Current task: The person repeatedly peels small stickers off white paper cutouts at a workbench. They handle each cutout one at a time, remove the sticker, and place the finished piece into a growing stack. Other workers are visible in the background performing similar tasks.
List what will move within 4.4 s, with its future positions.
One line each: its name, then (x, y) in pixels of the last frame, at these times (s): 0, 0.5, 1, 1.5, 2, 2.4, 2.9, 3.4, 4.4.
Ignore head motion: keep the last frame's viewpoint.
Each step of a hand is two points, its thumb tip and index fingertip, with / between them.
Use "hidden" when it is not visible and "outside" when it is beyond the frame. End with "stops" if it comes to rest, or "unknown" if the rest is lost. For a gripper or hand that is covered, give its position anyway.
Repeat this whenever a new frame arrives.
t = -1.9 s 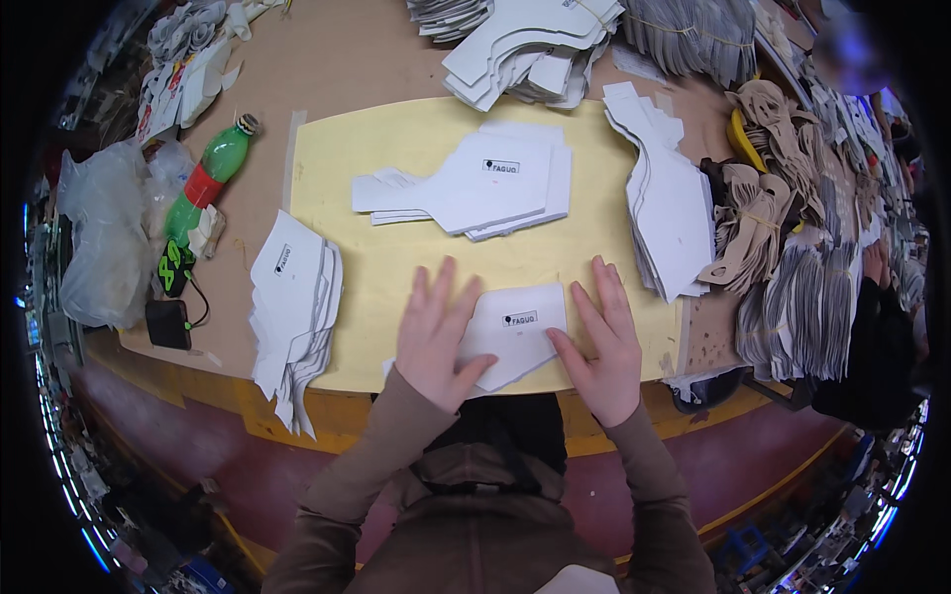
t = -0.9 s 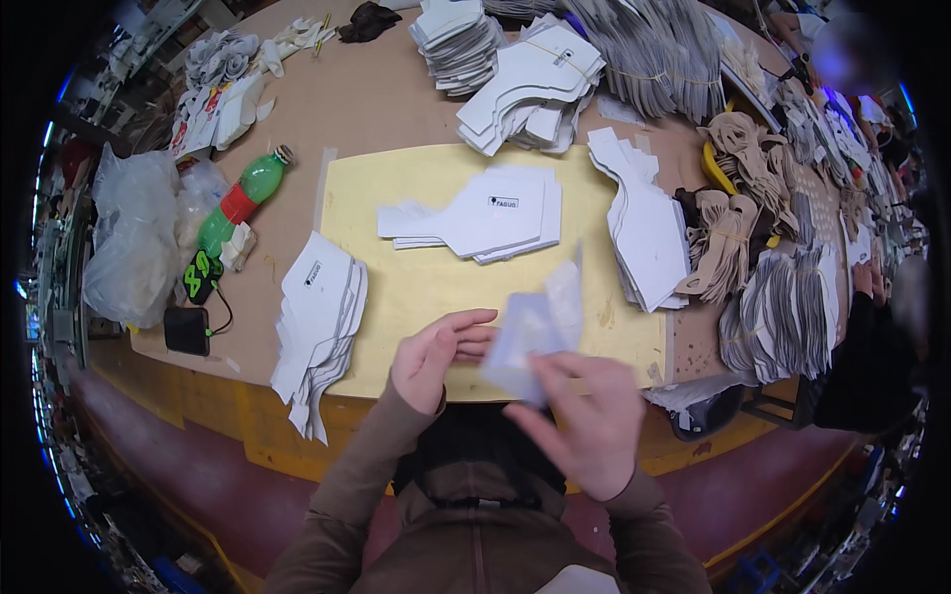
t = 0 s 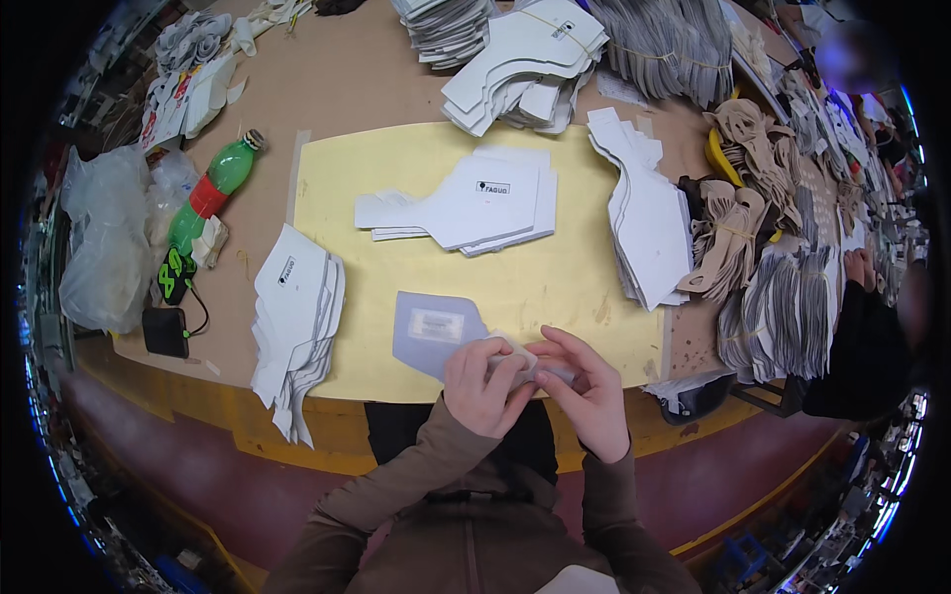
white cutout with grey back and translucent lining: (453, 339) (445, 334) (487, 337) (487, 335) (486, 332) (472, 325) stops
left hand: (528, 385)/(517, 360) (482, 378)/(482, 364) (448, 351)/(443, 324) (486, 334)/(481, 320) (453, 329)/(455, 323) (450, 339)/(444, 296) (443, 312)/(437, 286) (440, 301)/(436, 286) (447, 314)/(448, 301)
right hand: (543, 373)/(543, 331) (541, 372)/(543, 325) (579, 358)/(580, 323) (521, 347)/(526, 335) (518, 339)/(529, 334) (494, 316)/(502, 309) (484, 315)/(496, 304) stops

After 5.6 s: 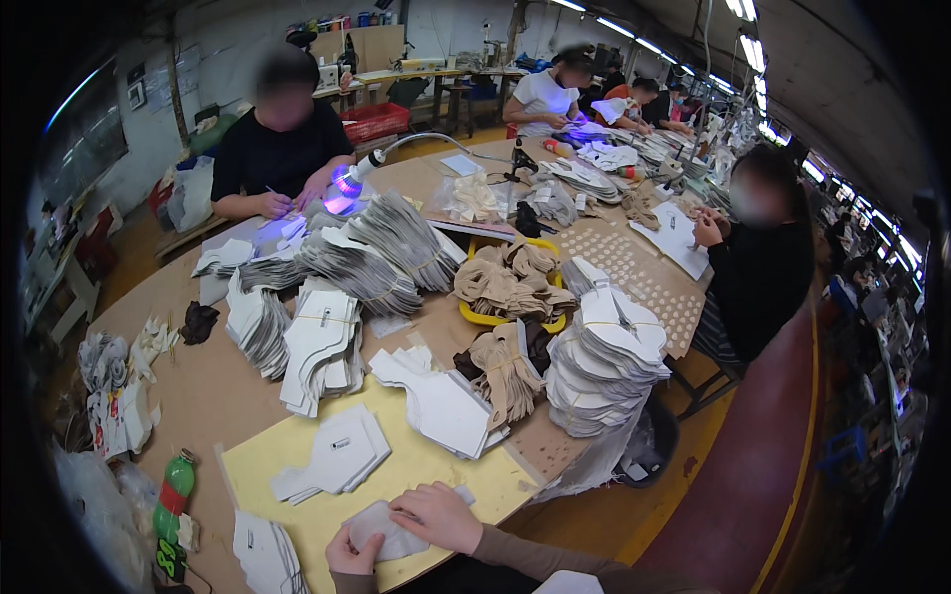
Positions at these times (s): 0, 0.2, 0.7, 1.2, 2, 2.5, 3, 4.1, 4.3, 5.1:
white cutout with grey back and translucent lining: (389, 529) (390, 529) (390, 527) (408, 523) (403, 520) (401, 514) (386, 509) (401, 521) stops
left hand: (377, 533)/(367, 522) (377, 536)/(367, 524) (383, 542)/(346, 513) (397, 546)/(383, 524) (441, 540)/(428, 510) (421, 533)/(407, 510) (430, 518)/(418, 488) (381, 540)/(369, 516) (383, 542)/(368, 517) (377, 544)/(359, 519)
right hand: (395, 518)/(396, 509) (400, 515)/(396, 498) (420, 557)/(411, 520) (458, 535)/(446, 500) (463, 535)/(450, 505) (431, 587)/(422, 570) (424, 590)/(430, 583) (445, 512)/(437, 500) stops

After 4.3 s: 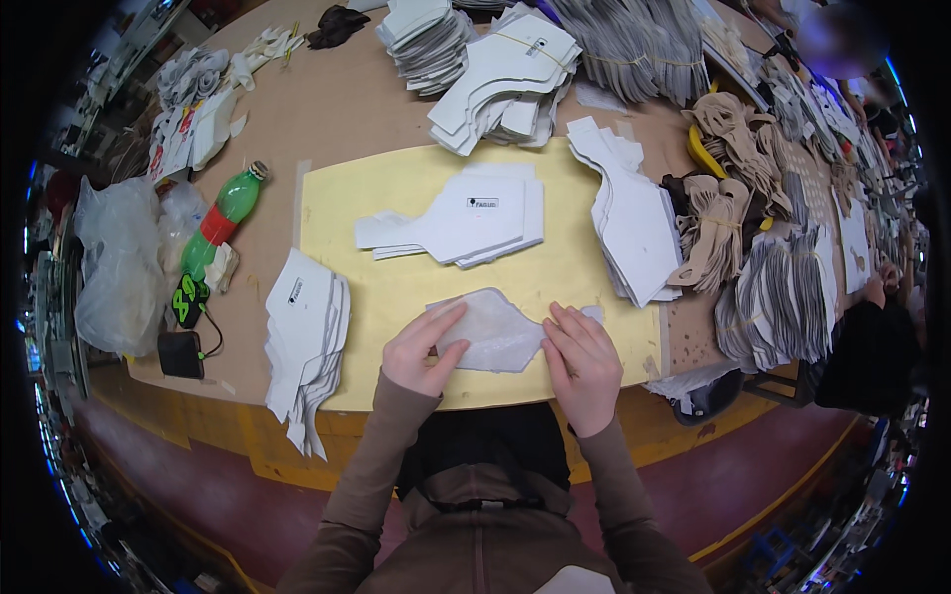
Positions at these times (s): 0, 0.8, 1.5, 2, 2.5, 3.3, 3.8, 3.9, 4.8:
white cutout with grey back and translucent lining: (493, 331) (489, 331) (483, 339) (479, 328) (484, 325) (478, 329) (458, 344) (455, 344) (474, 355)
left hand: (460, 346)/(459, 308) (451, 344)/(447, 305) (443, 361)/(437, 327) (546, 377)/(551, 325) (505, 407)/(527, 354) (493, 402)/(521, 386) (494, 400)/(537, 373) stops
right hand: (550, 341)/(550, 323) (552, 341)/(553, 323) (554, 345)/(553, 327) (555, 342)/(553, 322) (554, 340)/(551, 322) (480, 383)/(443, 364) (473, 327)/(437, 305) (473, 323)/(435, 299) (449, 343)/(412, 316)

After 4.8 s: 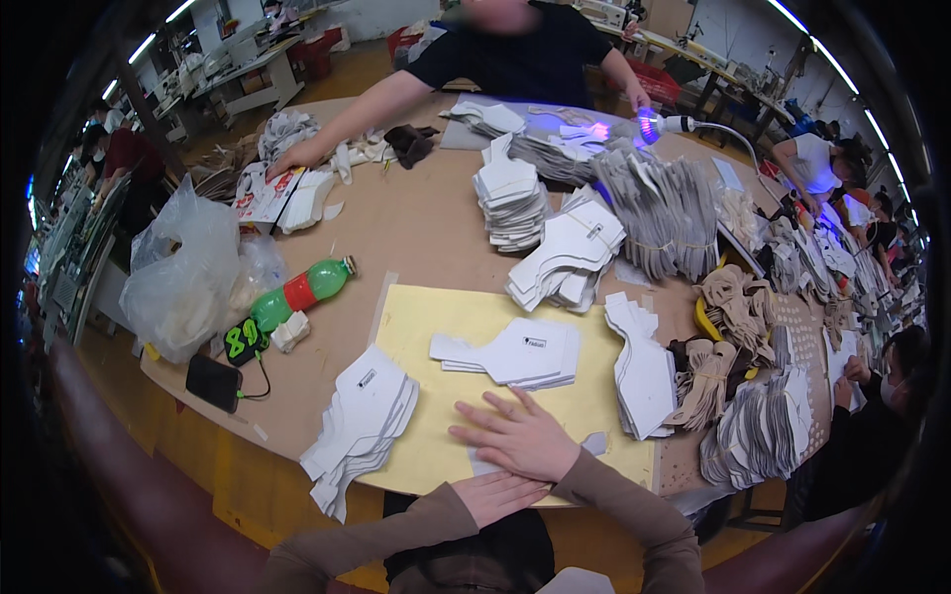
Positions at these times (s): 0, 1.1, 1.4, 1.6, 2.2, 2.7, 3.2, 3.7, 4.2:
right hand: (480, 451)/(455, 424) (459, 452)/(434, 423) (462, 441)/(437, 414) (467, 444)/(443, 418) (459, 444)/(436, 414) unknown

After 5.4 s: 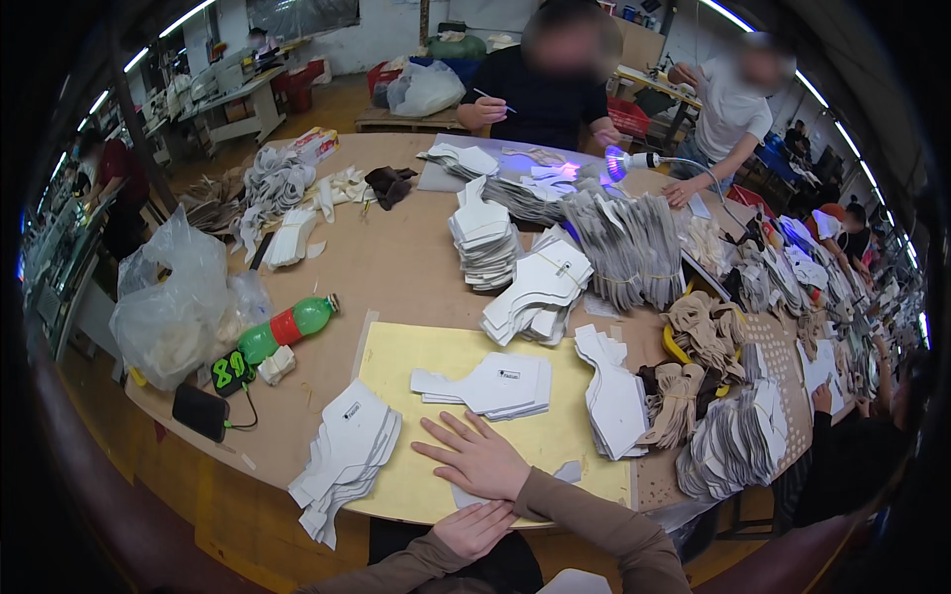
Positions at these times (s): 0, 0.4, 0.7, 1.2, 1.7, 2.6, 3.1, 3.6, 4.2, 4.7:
small stack of white logo cutouts: hidden (553, 281) (553, 281) (553, 281) (553, 281) (523, 326) (551, 342) (546, 358) (543, 366) (514, 383)
left hand: (505, 527)/(513, 511) (505, 528)/(513, 511) (505, 528)/(513, 512) (503, 527)/(512, 510) (503, 528)/(512, 509) (503, 527)/(511, 509) (486, 509)/(472, 481) (464, 424)/(450, 390) (441, 422)/(439, 409) (396, 407)/(388, 390)
right hand: (437, 470)/(414, 442) (438, 471)/(414, 442) (438, 471)/(414, 441) (461, 444)/(450, 414) (587, 333)/(617, 300) (538, 358)/(532, 348) (527, 391)/(531, 376) (508, 409)/(511, 401) (498, 419)/(507, 391) (540, 391)/(533, 369)

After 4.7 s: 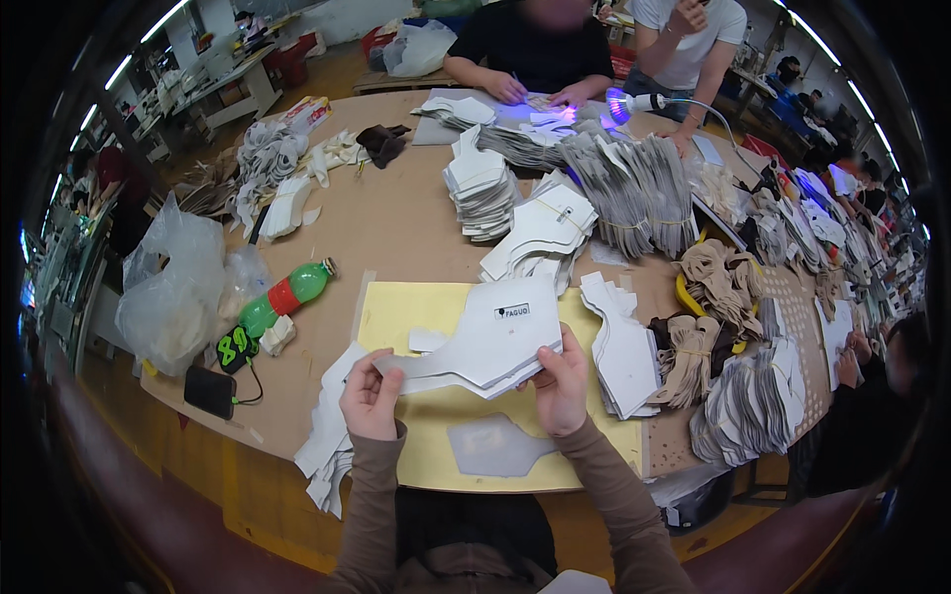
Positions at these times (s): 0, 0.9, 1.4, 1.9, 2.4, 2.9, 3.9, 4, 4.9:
small stack of white logo cutouts: (498, 339) (483, 336) (487, 310) (496, 308) (510, 294) (517, 301) (530, 315) (532, 308) (528, 317)
left hand: (393, 369)/(385, 351) outside outside outside/(325, 591) (517, 307)/(514, 296) (517, 320)/(522, 302) (526, 342)/(537, 306) (533, 331)/(543, 298) (377, 235)/(377, 210)
right hand: (542, 346)/(535, 322) (541, 355)/(542, 331) (547, 355)/(549, 331) (551, 358)/(553, 335) (555, 355)/(557, 332) (553, 366)/(552, 333) (558, 350)/(548, 333) (575, 342)/(555, 330) (591, 347)/(559, 343)

